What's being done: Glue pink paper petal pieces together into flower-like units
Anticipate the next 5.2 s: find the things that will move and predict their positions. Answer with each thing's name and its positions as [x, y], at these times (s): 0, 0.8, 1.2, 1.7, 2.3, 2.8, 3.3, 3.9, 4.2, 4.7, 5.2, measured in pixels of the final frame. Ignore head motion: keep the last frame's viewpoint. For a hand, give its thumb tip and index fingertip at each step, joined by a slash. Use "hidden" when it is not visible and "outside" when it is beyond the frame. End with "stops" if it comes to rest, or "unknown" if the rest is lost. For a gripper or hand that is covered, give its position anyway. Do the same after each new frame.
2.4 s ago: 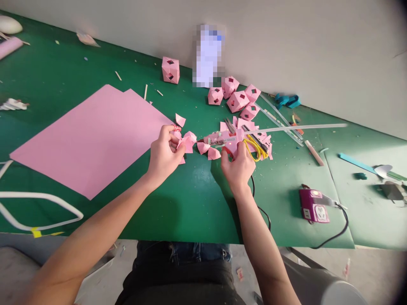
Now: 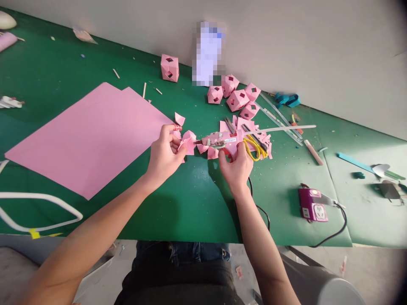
pink hot glue gun: [225, 141] [235, 134] stops
pink paper petal piece: [188, 147] [188, 147] [193, 151] [198, 155] stops
left hand: [184, 147]/[180, 133] [186, 145]/[180, 133] [191, 149]/[186, 137] [199, 153]/[191, 138] stops
right hand: [222, 150]/[231, 154] [229, 141]/[236, 142] [237, 137]/[242, 138] [208, 152]/[204, 154] [205, 154]/[203, 157] [200, 152]/[197, 157] [200, 154]/[202, 163] [201, 154]/[204, 164] [201, 154]/[204, 164] [197, 155]/[198, 160] [199, 154]/[199, 158]

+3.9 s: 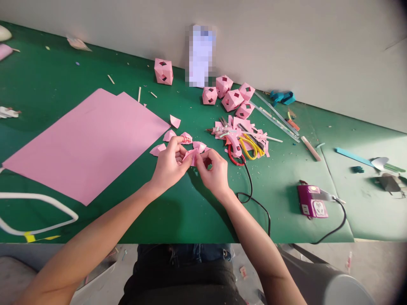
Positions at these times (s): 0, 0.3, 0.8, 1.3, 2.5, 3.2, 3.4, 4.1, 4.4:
left hand: [196, 154]/[188, 144] [197, 154]/[189, 144] [195, 152]/[186, 142] [194, 154]/[188, 142] [192, 155]/[191, 144] [194, 157]/[190, 144] [195, 153]/[188, 142] [195, 153]/[185, 142] [188, 149]/[179, 140]
right hand: [197, 155]/[201, 165] [197, 155]/[201, 165] [193, 156]/[195, 161] [195, 155]/[196, 159] [195, 155]/[199, 158] [197, 155]/[195, 156] [197, 153]/[196, 156] [196, 150]/[195, 159] [219, 143]/[229, 139]

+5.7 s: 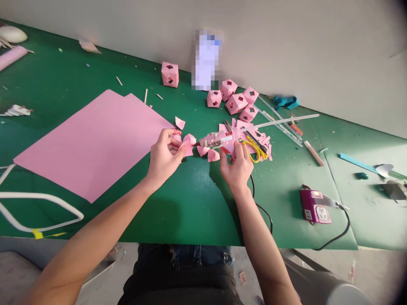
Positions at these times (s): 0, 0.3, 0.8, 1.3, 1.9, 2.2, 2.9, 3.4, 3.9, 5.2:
pink paper petal piece: [187, 149] [187, 148] [187, 149] [187, 148] [188, 150] [187, 150] [188, 151] [189, 151] [189, 151] [193, 154]
left hand: [185, 148]/[179, 136] [185, 147]/[179, 136] [186, 148]/[180, 136] [187, 147]/[179, 136] [188, 148]/[181, 137] [190, 146]/[180, 137] [191, 147]/[183, 138] [191, 148]/[183, 138] [190, 148]/[182, 137] [195, 151]/[187, 139]
right hand: [222, 150]/[229, 143] [228, 148]/[235, 141] [222, 149]/[228, 144] [223, 151]/[229, 145] [223, 149]/[231, 143] [222, 151]/[228, 145] [221, 151]/[229, 145] [222, 151]/[230, 144] [223, 150]/[231, 144] [225, 139]/[230, 142]

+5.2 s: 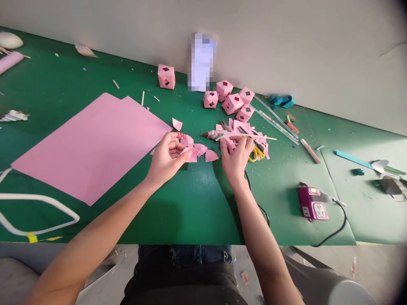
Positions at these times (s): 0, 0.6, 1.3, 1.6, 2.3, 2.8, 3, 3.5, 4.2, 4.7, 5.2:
pink paper petal piece: [191, 155] [194, 158] [195, 158] [195, 157] [202, 157] [206, 154] [204, 156] [197, 162] stops
left hand: [193, 152]/[184, 140] [197, 155]/[187, 141] [196, 157]/[188, 143] [197, 158]/[190, 145] [199, 152]/[192, 144] [191, 144]/[190, 146] [197, 152]/[191, 144] [194, 157]/[196, 146] [194, 157]/[193, 146] [198, 159]/[194, 148] [195, 156]/[192, 148]
right hand: [222, 139]/[227, 142] [198, 157]/[198, 158] [197, 156]/[198, 160] [197, 155]/[199, 160] [205, 155]/[212, 167] [212, 152]/[216, 166] [210, 155]/[215, 168] [200, 162]/[206, 171] [197, 161]/[205, 173] stops

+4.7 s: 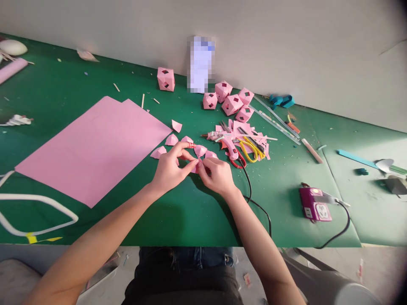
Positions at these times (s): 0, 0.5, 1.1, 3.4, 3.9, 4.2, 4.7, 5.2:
pink paper petal piece: [196, 165] [194, 164] [196, 166] [171, 137] [186, 153] [203, 166] [202, 174] [201, 176]
pink paper petal piece: [172, 140] [172, 140] [172, 140] [172, 140] [172, 140] [172, 140] [172, 140] [163, 136]
left hand: [197, 160]/[193, 149] [194, 157]/[190, 150] [196, 159]/[192, 153] [165, 136]/[162, 127] [188, 154]/[191, 146] [202, 168]/[209, 160] [175, 144]/[175, 128] [161, 128]/[162, 132]
right hand: [198, 163]/[206, 175] [196, 163]/[206, 176] [198, 169]/[209, 180] [243, 151]/[229, 146] [213, 152]/[207, 149] [208, 152]/[202, 151] [196, 182]/[192, 168] [200, 181]/[194, 172]

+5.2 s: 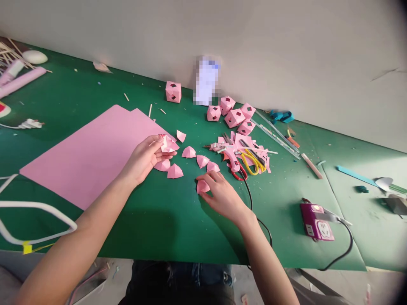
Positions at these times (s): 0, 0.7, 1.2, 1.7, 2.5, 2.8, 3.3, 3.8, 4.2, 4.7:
pink paper petal piece: [203, 186] [188, 130] [187, 137] stops
pink paper petal piece: [189, 152] [189, 152] [189, 152] [184, 144] [189, 147] stops
pink paper petal piece: [202, 161] [202, 161] [202, 161] [202, 161] [202, 161] [203, 161] [193, 169] [195, 165] [195, 165] hidden
right hand: [202, 192]/[196, 183] [192, 130]/[188, 130] [192, 139]/[190, 136] [187, 144]/[184, 142] [201, 154]/[200, 150] [203, 163]/[201, 157] [200, 167]/[194, 161] [210, 170]/[210, 166] [213, 164]/[208, 171] [178, 174]/[175, 171]

